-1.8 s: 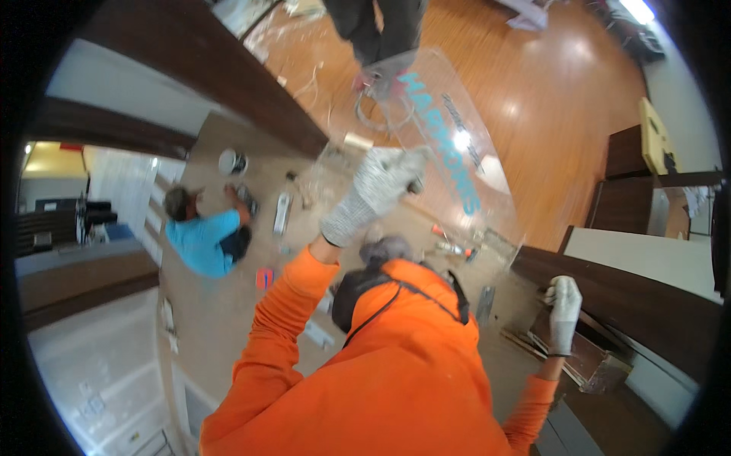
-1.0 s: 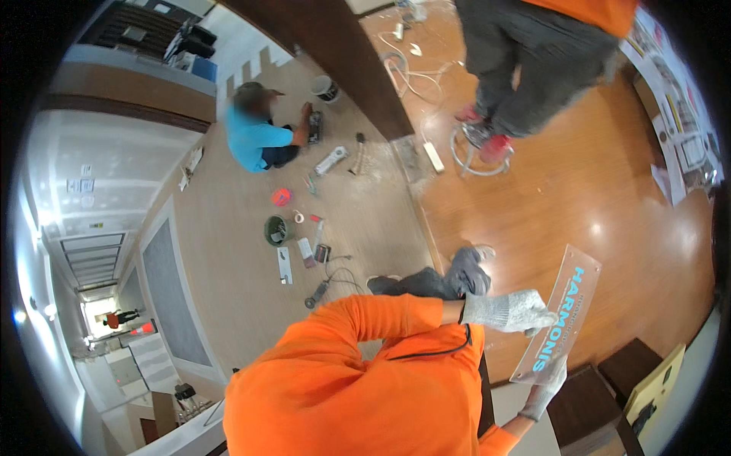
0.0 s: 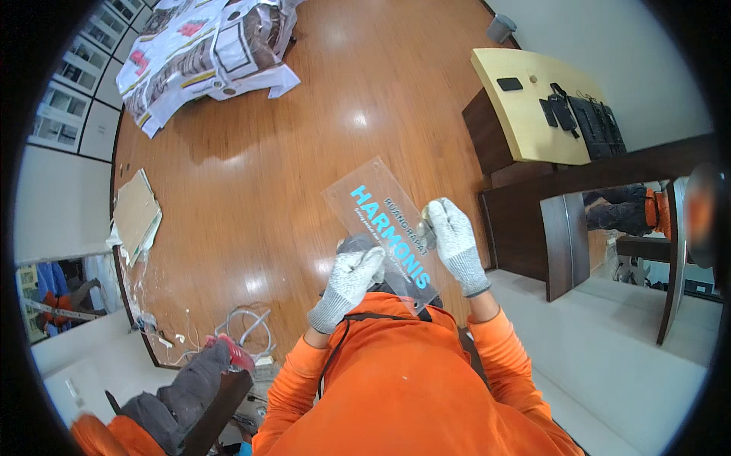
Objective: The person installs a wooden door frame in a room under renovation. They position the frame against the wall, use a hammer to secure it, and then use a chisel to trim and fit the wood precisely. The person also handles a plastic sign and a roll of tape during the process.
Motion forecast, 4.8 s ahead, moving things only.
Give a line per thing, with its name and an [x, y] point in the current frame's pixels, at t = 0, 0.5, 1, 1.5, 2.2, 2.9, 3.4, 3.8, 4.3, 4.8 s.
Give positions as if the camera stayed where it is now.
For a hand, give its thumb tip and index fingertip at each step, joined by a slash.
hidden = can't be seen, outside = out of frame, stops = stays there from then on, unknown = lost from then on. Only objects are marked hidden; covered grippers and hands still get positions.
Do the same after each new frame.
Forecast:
clear acrylic sign with blue lettering: [384, 234] [380, 47] [441, 12] [496, 12] [549, 74] [558, 89] stops
left hand: [379, 251]/[379, 273] [368, 51]/[364, 67] [428, 2]/[422, 13] outside [540, 34]/[537, 34] [559, 85]/[558, 87] [559, 84]/[561, 90] [556, 81]/[560, 87] [554, 83]/[559, 90] [553, 68]/[555, 73]
right hand: [435, 205]/[430, 220] [413, 41]/[408, 54] [460, 15]/[452, 18] [508, 17]/[502, 18] [553, 76]/[548, 79] [560, 91]/[557, 94] [556, 87]/[556, 91] [546, 76]/[546, 81] [557, 85]/[555, 89] [517, 50]/[511, 54]

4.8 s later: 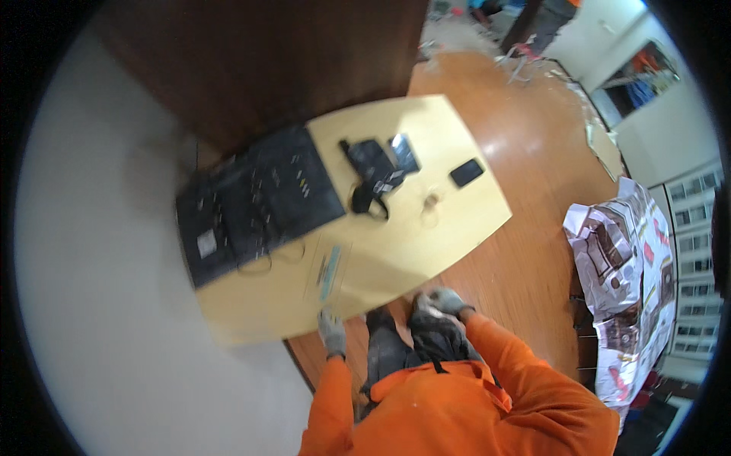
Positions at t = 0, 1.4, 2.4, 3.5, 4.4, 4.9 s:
left hand: [336, 316]/[330, 307] [524, 195]/[520, 195] [532, 152]/[528, 155] [572, 101]/[569, 103] [532, 44]/[530, 46] [526, 5]/[525, 7]
right hand: [427, 301]/[428, 295] [553, 259]/[550, 262] [601, 184]/[599, 185] [610, 138]/[608, 140] outside unknown

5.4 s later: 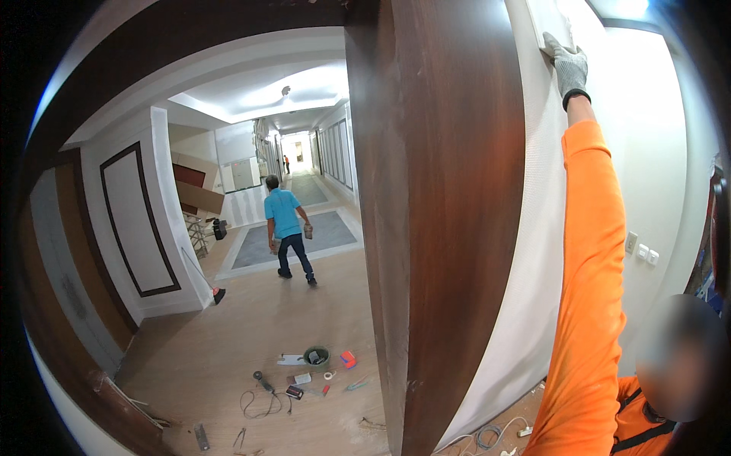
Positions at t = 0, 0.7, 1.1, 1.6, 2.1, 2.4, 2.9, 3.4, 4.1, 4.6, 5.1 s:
white air freshener dispenser: [552, 23] [612, 90] [508, 429] hidden hidden hidden hidden hidden hidden hidden hidden
left hand: [354, 327]/[354, 328] [353, 377]/[355, 376] outside outside unknown
right hand: [543, 34]/[572, 46] [623, 137]/[616, 123] outside unknown

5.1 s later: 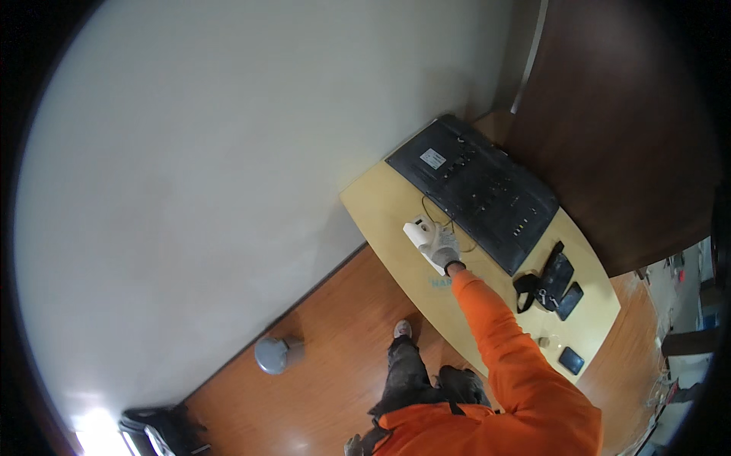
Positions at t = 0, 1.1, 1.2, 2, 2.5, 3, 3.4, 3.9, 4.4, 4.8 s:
white air freshener dispenser: [427, 245] [397, 214] [397, 214] [397, 214] [397, 214] [397, 214] hidden hidden hidden hidden
left hand: [368, 434]/[364, 431] [493, 346]/[494, 340] [505, 357]/[505, 352] outside/[592, 451] [640, 427]/[636, 425] [672, 372]/[670, 368] [684, 339]/[683, 337] [688, 243]/[686, 242] [695, 204]/[692, 204] [692, 207]/[687, 210]
right hand: [423, 246]/[434, 222] [495, 452]/[490, 455] [495, 451]/[490, 454] [584, 415]/[578, 415] [625, 388]/[622, 390] [654, 344]/[650, 345] [666, 332]/[663, 333] [663, 349]/[662, 351] [686, 299]/[683, 301] [689, 300]/[688, 302]

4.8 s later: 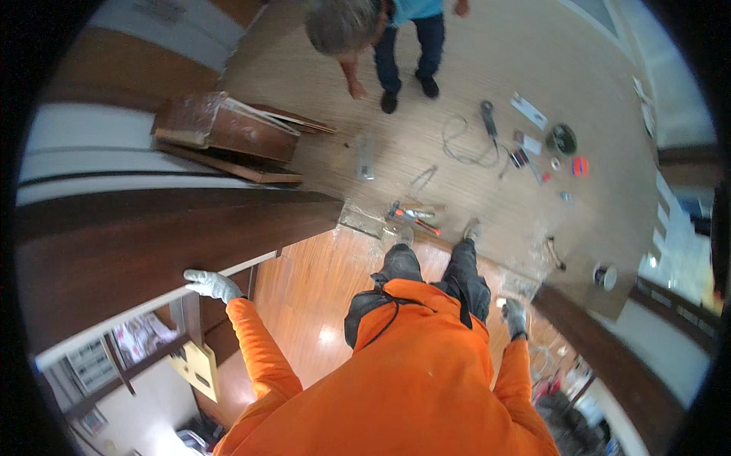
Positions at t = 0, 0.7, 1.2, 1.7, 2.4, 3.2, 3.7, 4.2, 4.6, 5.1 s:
metal cover plate with cutouts: [529, 111] [529, 111] [529, 111] [529, 111] [529, 111] [524, 110] [527, 102] [489, 99] [499, 111] [493, 110]
left hand: [186, 273]/[186, 281] [429, 288]/[423, 289] [433, 241]/[431, 245] [476, 150]/[475, 156] [539, 183]/[533, 183] [543, 172]/[536, 172] [549, 179]/[543, 180] [543, 181]/[539, 183] [536, 211]/[534, 213] [508, 233]/[507, 237]
right hand: [506, 295]/[504, 297] [573, 215]/[569, 216] [541, 197]/[539, 198] [564, 188]/[563, 192] [515, 110]/[518, 108] [520, 97]/[522, 97] [529, 98]/[531, 97] [505, 99]/[503, 100] [516, 110]/[513, 110] [512, 102]/[508, 105]

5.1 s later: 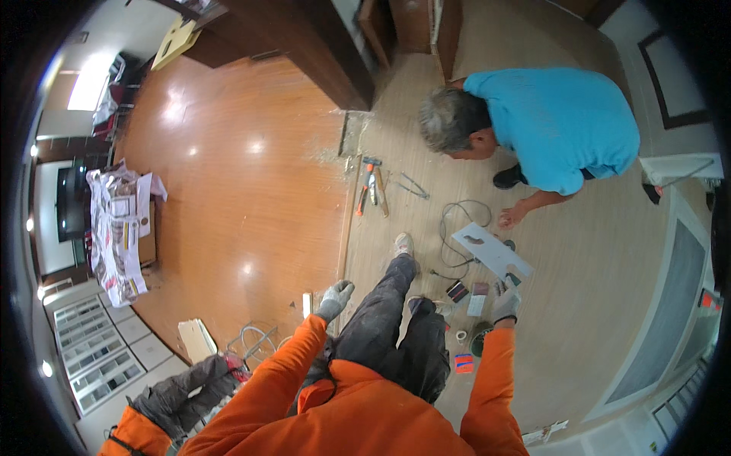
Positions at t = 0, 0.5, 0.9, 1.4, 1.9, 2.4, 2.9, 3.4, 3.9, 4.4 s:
metal cover plate with cutouts: [492, 253] [507, 236] [554, 205] [624, 188] hidden hidden hidden hidden hidden hidden
thin brown wooden panels: [447, 16] [447, 16] [447, 16] [447, 16] [447, 16] [447, 16] [447, 16] [447, 16] [447, 16] outside
left hand: [352, 286]/[351, 287] [323, 299]/[324, 301] [331, 307]/[334, 310] [364, 300]/[366, 303] [356, 180]/[354, 183] outside outside outside/[207, 2] [362, 59]/[345, 69] [450, 57]/[436, 60]
right hand: [510, 278]/[507, 274] [525, 265]/[523, 260] [566, 244]/[563, 235] [524, 229]/[524, 230] [453, 30]/[453, 37] outside [455, 34]/[456, 43] [453, 19]/[454, 27] [448, 21]/[449, 27] [446, 21]/[450, 23]

